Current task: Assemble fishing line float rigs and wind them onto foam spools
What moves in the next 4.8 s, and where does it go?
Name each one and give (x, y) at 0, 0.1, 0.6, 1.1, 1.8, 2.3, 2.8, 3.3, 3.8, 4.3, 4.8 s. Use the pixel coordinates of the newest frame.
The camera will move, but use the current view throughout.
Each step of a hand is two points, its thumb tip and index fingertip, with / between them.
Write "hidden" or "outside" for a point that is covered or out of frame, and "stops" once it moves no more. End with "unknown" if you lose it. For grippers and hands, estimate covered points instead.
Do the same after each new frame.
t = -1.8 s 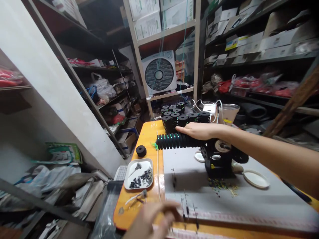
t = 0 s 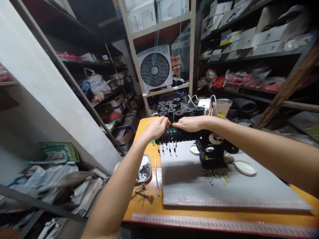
row of black foam spools: (178, 135) (178, 135) (175, 136) (171, 137) (173, 136) (175, 134) (175, 134) (175, 134) (173, 134) (170, 135) (170, 135)
fishing line float rig: (175, 150) (177, 151) (177, 153) (176, 151) (175, 144) (177, 143) (177, 142) (177, 142) (176, 140) hidden hidden
small colored pin: hidden hidden hidden hidden hidden hidden hidden hidden (185, 143) (162, 128) (161, 129)
left hand: (172, 118)/(170, 123) (169, 119)/(169, 125) (159, 126)/(162, 130) (157, 128)/(158, 129) (155, 126)/(167, 130) (160, 147)/(168, 128) (164, 145)/(167, 128) stops
right hand: (175, 132)/(174, 128) (173, 130)/(172, 126) (163, 130)/(163, 133) (160, 130)/(161, 136) (168, 126)/(178, 133) (168, 125)/(177, 132) (197, 141)/(194, 142) (212, 182)/(211, 185) (189, 145)/(187, 143) (166, 128)/(165, 126) (165, 129)/(165, 128)

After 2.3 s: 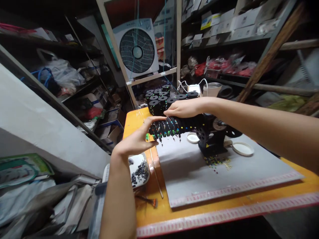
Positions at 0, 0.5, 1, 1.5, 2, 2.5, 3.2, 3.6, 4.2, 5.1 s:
small colored pin: hidden hidden hidden (194, 135) (161, 119) (160, 121) (163, 124) (163, 125) hidden hidden
left hand: (160, 143)/(167, 119) (164, 141)/(165, 119) (165, 141)/(165, 119) (164, 141)/(165, 119) (163, 141)/(165, 121) (163, 141)/(165, 121) (162, 142)/(163, 120) (162, 142)/(164, 121) (163, 142)/(162, 121) (163, 142)/(160, 122)
right hand: (164, 115)/(176, 122) (212, 131)/(205, 132) (218, 172)/(216, 174) (200, 137)/(198, 134) (166, 119)/(166, 116) (165, 120)/(165, 118) (168, 123)/(169, 121) (170, 123)/(167, 129) (204, 153)/(195, 154) (182, 131)/(179, 134)

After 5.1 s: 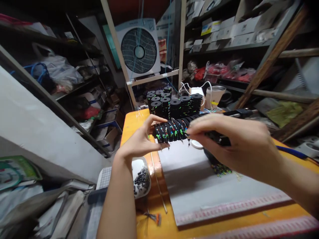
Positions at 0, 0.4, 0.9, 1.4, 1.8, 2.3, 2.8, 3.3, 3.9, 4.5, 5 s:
small colored pin: (187, 133) (164, 126) (166, 128) (166, 129) hidden hidden hidden hidden hidden hidden hidden
left hand: (170, 148)/(166, 124) (169, 148)/(166, 126) (169, 147)/(164, 122) (169, 148)/(164, 124) (168, 149)/(164, 125) (169, 150)/(163, 125) (163, 150)/(162, 126) (159, 147)/(161, 126) (158, 129)/(160, 127) (160, 134)/(161, 125) (163, 139)/(163, 126)
right hand: (196, 135)/(193, 139) (170, 125)/(168, 128) (177, 124)/(172, 130) (178, 127)/(170, 134) (174, 138)/(170, 144) (190, 142)/(168, 137) (170, 145)/(166, 142) (161, 142)/(163, 142) (170, 147)/(164, 149) (166, 147)/(162, 151) (164, 147)/(164, 152)

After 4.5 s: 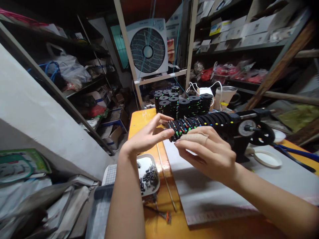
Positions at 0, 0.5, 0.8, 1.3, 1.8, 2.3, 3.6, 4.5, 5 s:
left hand: (175, 131)/(174, 122) (178, 135)/(177, 123) (179, 136)/(176, 123) (179, 133)/(176, 122) (177, 134)/(177, 122) (178, 138)/(176, 122) (174, 127)/(172, 122) (173, 126)/(175, 119) (171, 126)/(175, 119)
right hand: (180, 143)/(178, 147) (178, 144)/(179, 148) (176, 148)/(182, 148) (176, 139)/(181, 144) (177, 141)/(181, 149) (187, 145)/(187, 142) (253, 176)/(252, 179) (264, 175)/(260, 178) (238, 174)/(236, 176)

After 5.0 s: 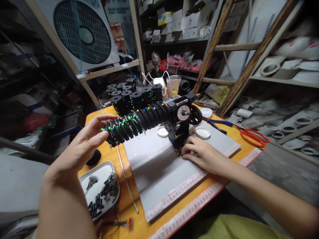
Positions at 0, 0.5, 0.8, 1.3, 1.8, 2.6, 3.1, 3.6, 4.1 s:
row of black foam spools: (139, 123) (135, 123) (131, 125) (129, 126) (129, 126) (125, 129) (126, 127) (132, 125) (133, 124)
small colored pin: hidden (179, 150) (139, 120) (133, 117) (130, 121) (131, 125) hidden hidden hidden
left hand: (107, 129)/(115, 119) (110, 131)/(118, 113) (110, 131)/(120, 114) (111, 131)/(120, 120) (111, 132)/(121, 120) (110, 134)/(121, 117) stops
right hand: (184, 154)/(183, 156) (182, 147)/(181, 151) (149, 119)/(145, 120) (140, 119)/(139, 115) (137, 119)/(135, 122) (143, 122)/(143, 132) (137, 140)/(135, 148) (178, 155)/(178, 158) (178, 156)/(175, 159)

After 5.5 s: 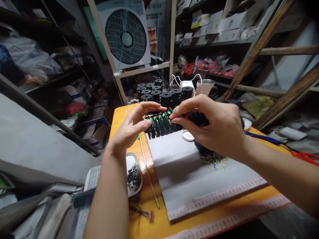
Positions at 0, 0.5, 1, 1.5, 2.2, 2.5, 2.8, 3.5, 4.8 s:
row of black foam spools: (170, 123) (170, 123) (168, 124) (170, 123) (172, 121) (177, 120) (175, 120) (168, 123) (164, 126)
small colored pin: hidden hidden hidden hidden hidden hidden hidden (152, 127) (143, 130)
left hand: (154, 123)/(161, 108) (154, 122)/(163, 109) (153, 120)/(165, 112) (153, 117)/(162, 112) (153, 117)/(163, 112) (153, 116)/(163, 112) (153, 116)/(163, 112) (149, 115)/(160, 111) (149, 116)/(159, 113)
right hand: (175, 117)/(178, 116) (176, 120)/(181, 121) (178, 122)/(186, 127) (174, 116)/(184, 116) (190, 140)/(177, 141) (208, 159)/(205, 163) (205, 161)/(201, 163) (169, 128)/(157, 135) (154, 133)/(151, 143)

